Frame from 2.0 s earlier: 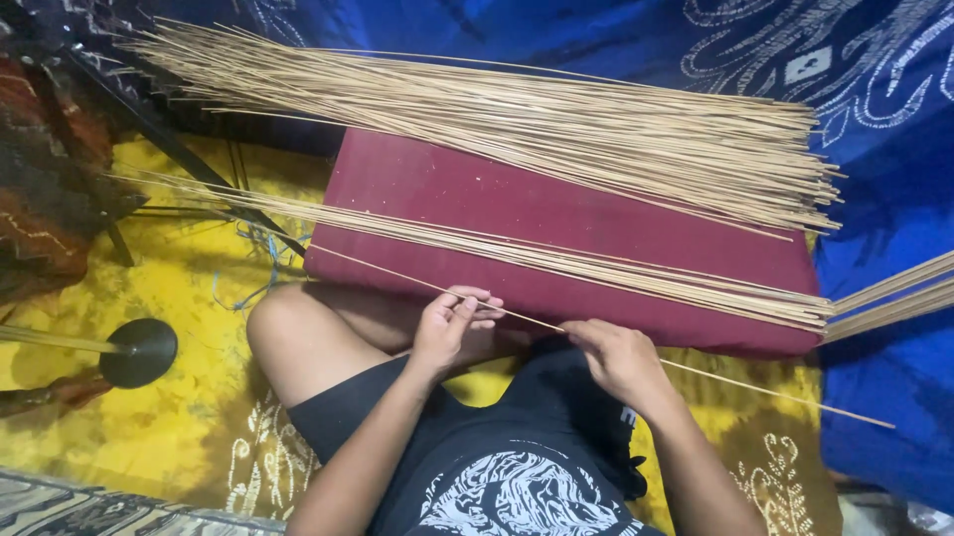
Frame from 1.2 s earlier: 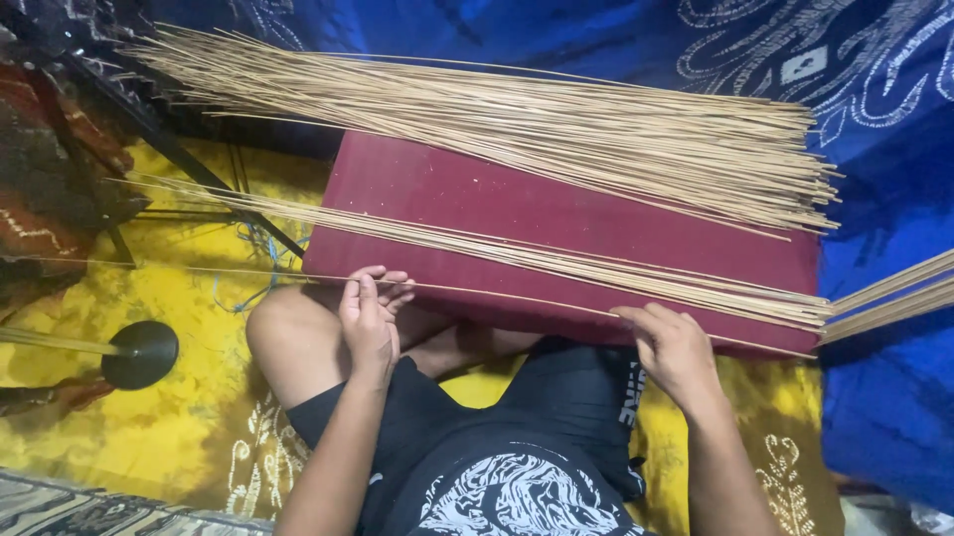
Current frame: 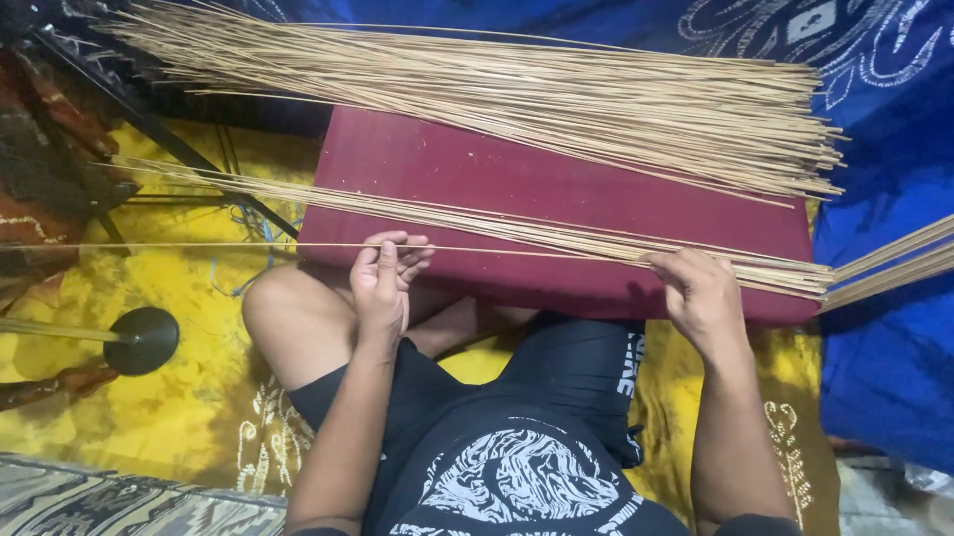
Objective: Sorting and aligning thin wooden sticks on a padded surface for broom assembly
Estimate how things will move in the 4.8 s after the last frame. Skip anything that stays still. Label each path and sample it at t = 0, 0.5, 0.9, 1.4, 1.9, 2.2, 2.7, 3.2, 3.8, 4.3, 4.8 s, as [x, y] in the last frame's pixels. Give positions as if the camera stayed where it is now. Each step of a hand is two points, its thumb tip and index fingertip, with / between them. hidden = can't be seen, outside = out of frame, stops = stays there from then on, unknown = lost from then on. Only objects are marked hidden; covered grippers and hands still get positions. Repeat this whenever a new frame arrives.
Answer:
thin wooden stick: [391, 246] [302, 256] [294, 253] [301, 244] [304, 259] [306, 243] [353, 256] [389, 274] [411, 266] [420, 262] [420, 263]
left hand: [384, 242]/[401, 235] [447, 262]/[467, 262] [459, 262]/[479, 265] [467, 269]/[489, 274] [485, 269]/[507, 271] [452, 264]/[476, 267] [482, 276]/[506, 282] [465, 272]/[492, 280] [488, 266]/[511, 265] [498, 274]/[511, 266] [503, 277]/[512, 271]
right hand: [656, 269]/[645, 267] [629, 291]/[606, 285] [624, 297]/[594, 287] [618, 301]/[598, 298] [614, 300]/[598, 295] [623, 308]/[615, 304] [606, 308]/[592, 304] [641, 301]/[631, 297] [600, 290]/[595, 284] [612, 288]/[605, 281] [596, 292]/[589, 283]

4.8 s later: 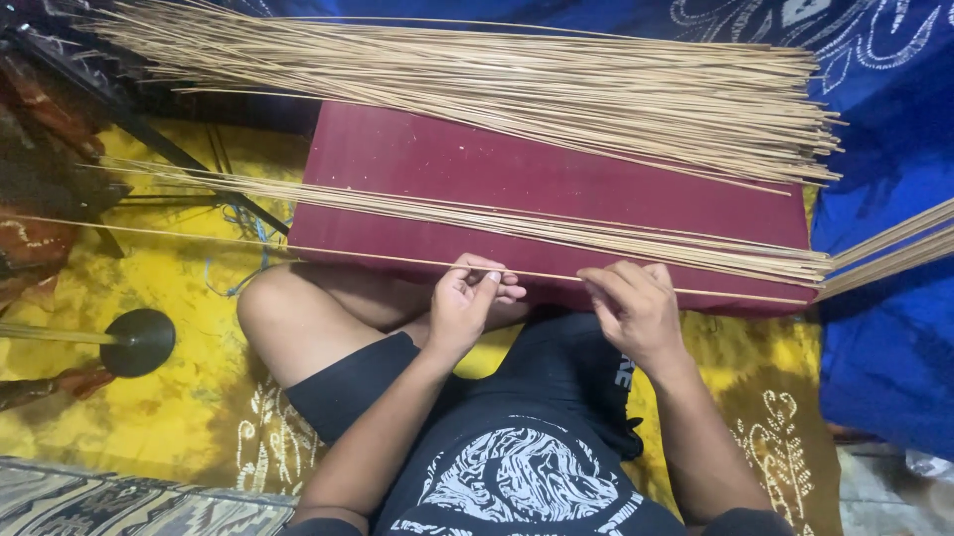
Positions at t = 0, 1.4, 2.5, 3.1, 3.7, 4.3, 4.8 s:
thin wooden stick: [410, 261] [433, 269] [433, 263] [438, 267] [428, 258] [435, 260] [427, 253]
right hand: [588, 286]/[581, 277] [539, 283]/[534, 278] [544, 289]/[539, 287] [544, 281]/[536, 282] [539, 290]/[535, 288] [543, 279]/[534, 277] [538, 287]/[532, 283]

